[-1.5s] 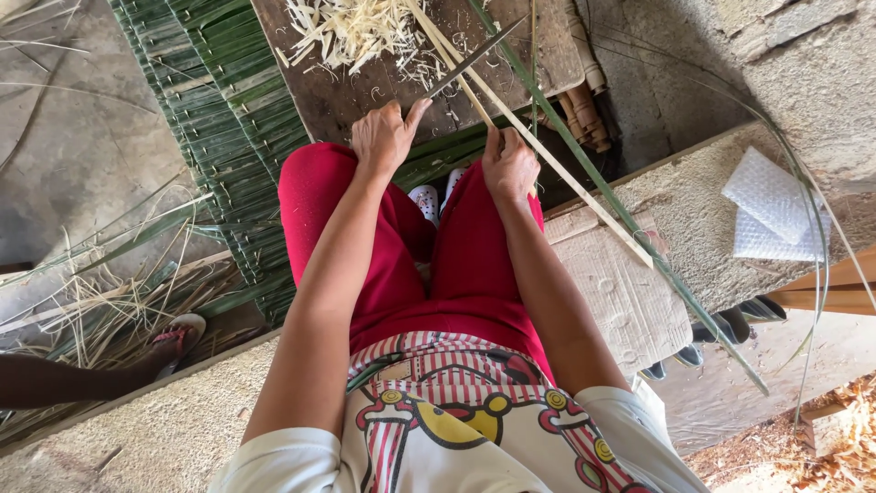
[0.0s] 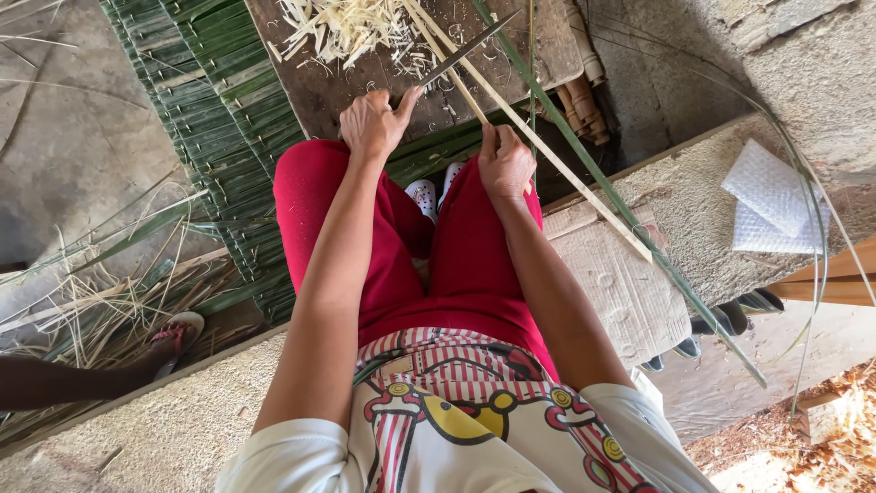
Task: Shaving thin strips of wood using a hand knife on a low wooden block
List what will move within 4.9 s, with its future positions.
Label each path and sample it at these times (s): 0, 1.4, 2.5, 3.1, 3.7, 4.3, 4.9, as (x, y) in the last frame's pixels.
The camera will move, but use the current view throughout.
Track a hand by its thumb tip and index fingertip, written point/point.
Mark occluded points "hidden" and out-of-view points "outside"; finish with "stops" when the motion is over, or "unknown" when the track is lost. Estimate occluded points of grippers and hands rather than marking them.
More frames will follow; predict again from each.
long-bladed knife: (465, 51) (464, 54) (409, 37) (412, 29) (474, 66) (408, 26) (473, 64)
left hand: (418, 88)/(383, 115) (417, 93)/(379, 117) (388, 60)/(358, 88) (387, 62)/(357, 95) (424, 98)/(385, 125) (387, 60)/(363, 93) (421, 95)/(385, 124)

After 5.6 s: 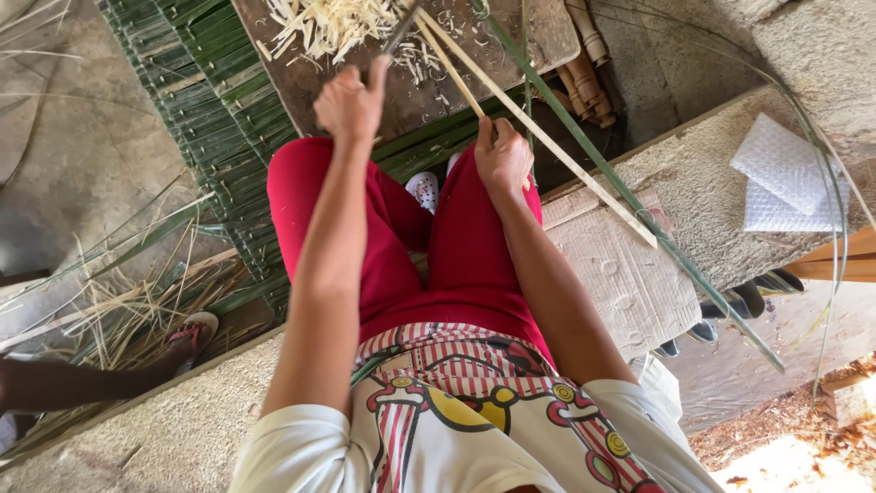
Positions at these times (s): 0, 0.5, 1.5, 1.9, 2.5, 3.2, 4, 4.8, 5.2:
long-bladed knife: (402, 27) (463, 52) (448, 48) (469, 56) (470, 65) (467, 63) (402, 35) (471, 76) (471, 75)
left hand: (390, 62)/(367, 94) (413, 89)/(373, 118) (403, 86)/(371, 115) (412, 94)/(376, 122) (421, 96)/(384, 125) (412, 101)/(379, 128) (381, 66)/(357, 100) (415, 104)/(381, 129) (415, 106)/(383, 133)

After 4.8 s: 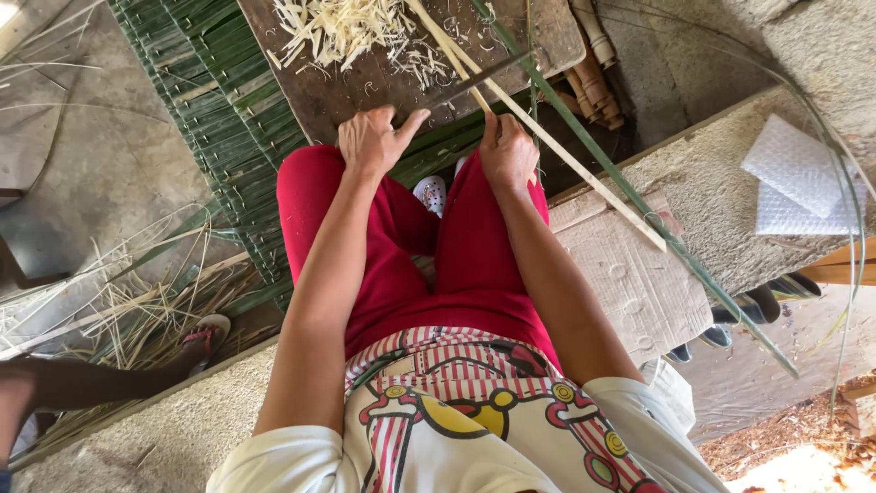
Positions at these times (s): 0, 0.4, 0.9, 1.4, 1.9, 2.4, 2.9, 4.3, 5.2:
long-bladed knife: (476, 79) (476, 78) (403, 26) (475, 73) (403, 29) (475, 66) (472, 64) (405, 33) (432, 60)
thin pale wood strip: (463, 74) (463, 74) (456, 78) (459, 75) (455, 73) (460, 79) (457, 74) (462, 75) (507, 36)
left hand: (420, 109)/(387, 134) (420, 110)/(390, 138) (380, 72)/(358, 107) (420, 110)/(391, 136) (383, 71)/(360, 108) (422, 101)/(390, 129) (423, 96)/(391, 122) (384, 71)/(359, 107) (384, 73)/(352, 106)
right hand: (488, 114)/(495, 129) (489, 113)/(495, 129) (488, 121)/(494, 139) (488, 114)/(494, 127) (485, 116)/(491, 130) (487, 114)/(493, 128) (488, 115)/(491, 129) (492, 116)/(496, 138) (548, 71)/(550, 88)

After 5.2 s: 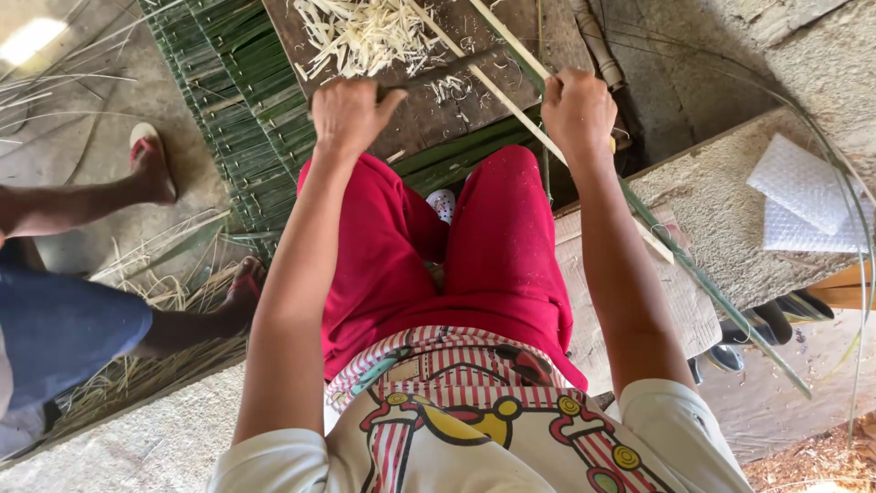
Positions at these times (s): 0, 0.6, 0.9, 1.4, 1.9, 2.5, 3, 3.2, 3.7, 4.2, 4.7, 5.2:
long-bladed knife: (445, 68) (337, 9) (411, 45) (442, 38) (419, 35) (429, 52) (447, 48) (448, 40) (428, 20) (463, 35) (459, 38) (467, 53)
thin pale wood strip: (517, 47) (511, 57) (490, 64) (467, 88) (452, 93) (456, 97) (462, 95) (462, 95) (454, 105) (456, 99) (468, 79) (472, 73)
left hand: (398, 80)/(365, 111) (329, 35)/(297, 33) (399, 69)/(399, 87) (429, 89)/(432, 114) (410, 85)/(415, 114) (422, 100)/(414, 131) (423, 84)/(413, 123) (421, 77)/(410, 118) (406, 64)/(393, 102) (419, 82)/(397, 114) (426, 88)/(401, 117) (425, 93)/(405, 121)
right hand: (557, 81)/(559, 98) (569, 118)/(570, 119) (539, 122)/(538, 120) (498, 141)/(491, 146) (488, 144)/(475, 148) (488, 142)/(477, 145) (498, 142)/(486, 144) (496, 143)/(483, 145) (491, 150)/(481, 162) (491, 143)/(481, 155) (498, 124)/(502, 137) (501, 117)/(510, 136)

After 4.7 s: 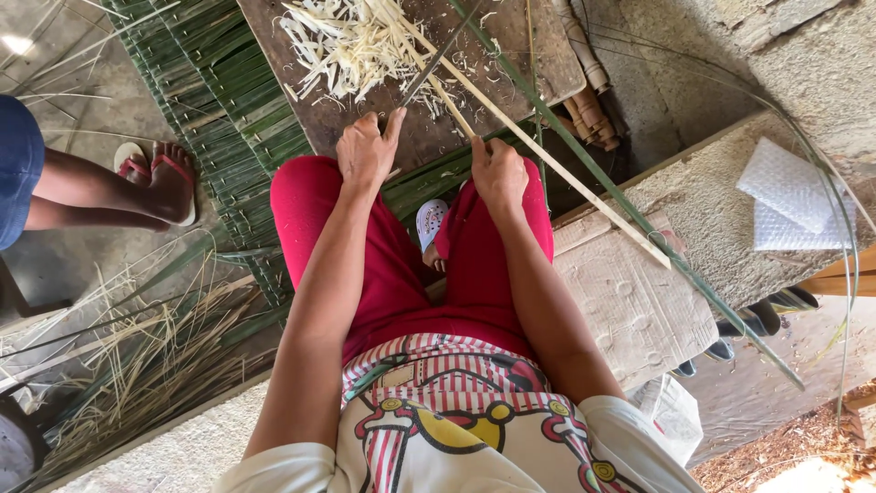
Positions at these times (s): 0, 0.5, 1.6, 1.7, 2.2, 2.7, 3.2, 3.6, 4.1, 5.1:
long-bladed knife: (435, 60) (444, 74) (467, 94) (467, 93) (469, 92) (467, 91) (448, 80) (448, 85) (467, 87) (473, 84)
left hand: (404, 110)/(381, 137) (404, 114)/(385, 142) (420, 131)/(394, 158) (419, 131)/(393, 157) (420, 130)/(395, 154) (420, 123)/(392, 145) (404, 111)/(377, 139) (413, 120)/(387, 145) stops

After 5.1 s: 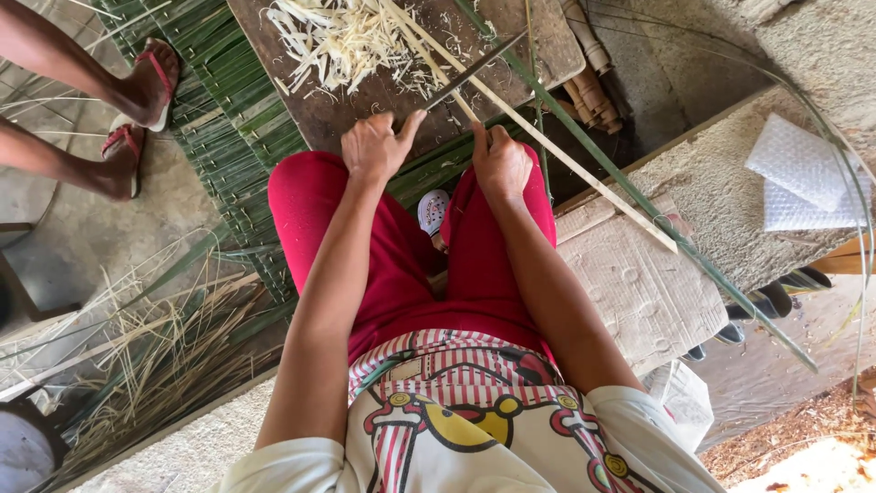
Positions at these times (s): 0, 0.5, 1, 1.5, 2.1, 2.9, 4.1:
long-bladed knife: (471, 71) (473, 73) (398, 24) (464, 77) (401, 48) (423, 48) (382, 34)
left hand: (416, 108)/(389, 139) (421, 108)/(394, 132) (375, 70)/(350, 104) (407, 111)/(378, 139) (375, 74)/(349, 109) (378, 85)/(350, 117) (361, 77)/(343, 115)

